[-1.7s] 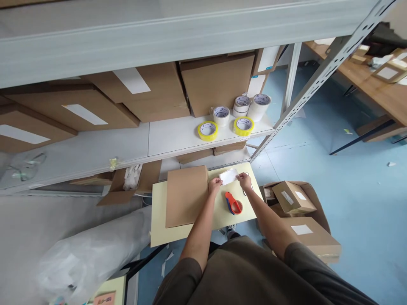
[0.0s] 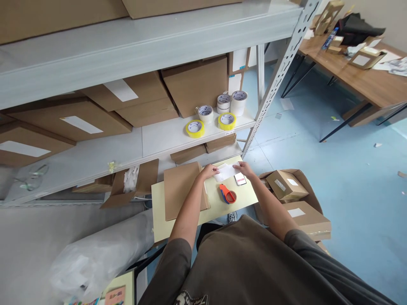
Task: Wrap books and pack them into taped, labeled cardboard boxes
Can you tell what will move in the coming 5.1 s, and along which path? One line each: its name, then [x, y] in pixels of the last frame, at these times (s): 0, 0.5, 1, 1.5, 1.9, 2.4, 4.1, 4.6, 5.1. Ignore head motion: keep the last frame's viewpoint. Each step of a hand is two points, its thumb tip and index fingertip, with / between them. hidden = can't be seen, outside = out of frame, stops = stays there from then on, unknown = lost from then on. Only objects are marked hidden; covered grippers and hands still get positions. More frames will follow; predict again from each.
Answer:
white adhesive label: [226, 172] [229, 169] [203, 179] [184, 181] [185, 181] [194, 198] [110, 222] [125, 206] [178, 190]
left hand: [222, 172]/[219, 173] [224, 166]/[222, 165] unknown
right hand: [233, 166]/[235, 168] [236, 164]/[237, 166] [209, 175]/[207, 173] [201, 191]/[201, 192] [198, 193]/[199, 195] [196, 196]/[198, 197] [115, 196]/[126, 192] [137, 206]/[142, 210] [180, 197]/[184, 198]

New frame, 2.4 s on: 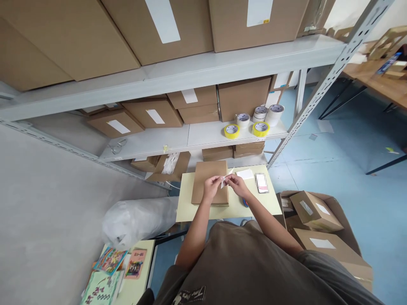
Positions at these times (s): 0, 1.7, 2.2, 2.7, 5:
white adhesive label: [223, 181] [174, 185] [185, 176] [215, 177] [203, 176]
taped cardboard box: [209, 181] [209, 181] [209, 181] [209, 181] [199, 182]
left hand: [223, 176]/[224, 178] [144, 188]/[153, 192] [172, 183]/[175, 185] [204, 181]/[206, 184] [184, 196]/[181, 185]
right hand: [226, 179]/[226, 182] [162, 169]/[168, 168] [177, 178]/[179, 184] [210, 181]/[212, 184] [189, 200]/[197, 190]

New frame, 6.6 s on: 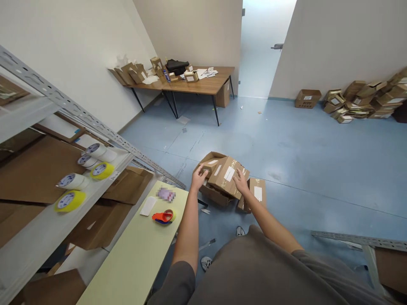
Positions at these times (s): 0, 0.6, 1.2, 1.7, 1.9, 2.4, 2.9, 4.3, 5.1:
orange and blue tape dispenser: [163, 217] [163, 217] [163, 217] [162, 220] [170, 216] [134, 220] [66, 264] [13, 276] [31, 249]
right hand: [233, 177]/[236, 168] [174, 192]/[175, 181] [125, 227]/[122, 215] [164, 223]/[165, 221] [171, 226]/[172, 221] [138, 223]/[138, 215] [70, 273]/[85, 253] [37, 271]/[44, 262] [50, 243]/[47, 238]

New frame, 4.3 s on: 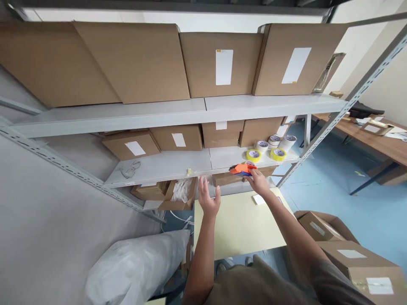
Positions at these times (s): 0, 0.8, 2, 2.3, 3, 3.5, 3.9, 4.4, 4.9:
orange and blue tape dispenser: [243, 169] [233, 159] [237, 159] stops
green book: hidden hidden outside outside outside outside outside outside [204, 239]
left hand: [218, 187]/[207, 176] [221, 187]/[212, 180] outside outside outside outside outside outside [196, 261]/[190, 244]
right hand: [245, 176]/[246, 174] [235, 162]/[234, 158] [175, 281]/[167, 276] outside outside outside outside outside [220, 237]/[215, 224]

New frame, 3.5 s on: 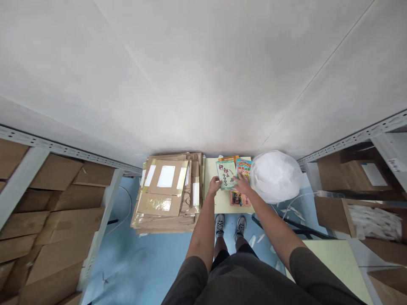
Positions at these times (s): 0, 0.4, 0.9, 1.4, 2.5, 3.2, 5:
green book: [227, 174] [220, 174] [248, 185] outside outside outside [333, 261]
left hand: [224, 180]/[220, 178] [212, 184]/[210, 177] [233, 195]/[234, 181] outside/[369, 292] outside outside [323, 261]/[322, 248]
right hand: [234, 185]/[232, 176] [229, 179]/[231, 168] [262, 201]/[265, 187] outside outside outside [347, 287]/[337, 276]

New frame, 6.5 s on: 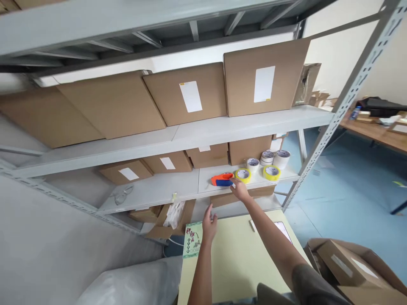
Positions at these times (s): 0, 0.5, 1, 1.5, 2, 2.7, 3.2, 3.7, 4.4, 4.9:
orange and blue tape dispenser: [223, 180] [224, 178] [244, 217] [267, 247] [267, 251] [276, 252] stops
roll of bubble wrap: [137, 286] [137, 286] [137, 286] [137, 286] [137, 286] [137, 286] [137, 286] outside outside outside
left hand: [216, 213]/[213, 204] [203, 220]/[201, 211] [209, 230]/[209, 222] [228, 250]/[228, 241] [236, 254]/[234, 244] outside outside outside outside outside
right hand: [230, 188]/[226, 180] [226, 184]/[223, 180] [247, 224]/[246, 222] [271, 257]/[268, 251] [272, 255]/[270, 240] [189, 286]/[183, 272] outside/[122, 304] outside/[117, 304] outside outside

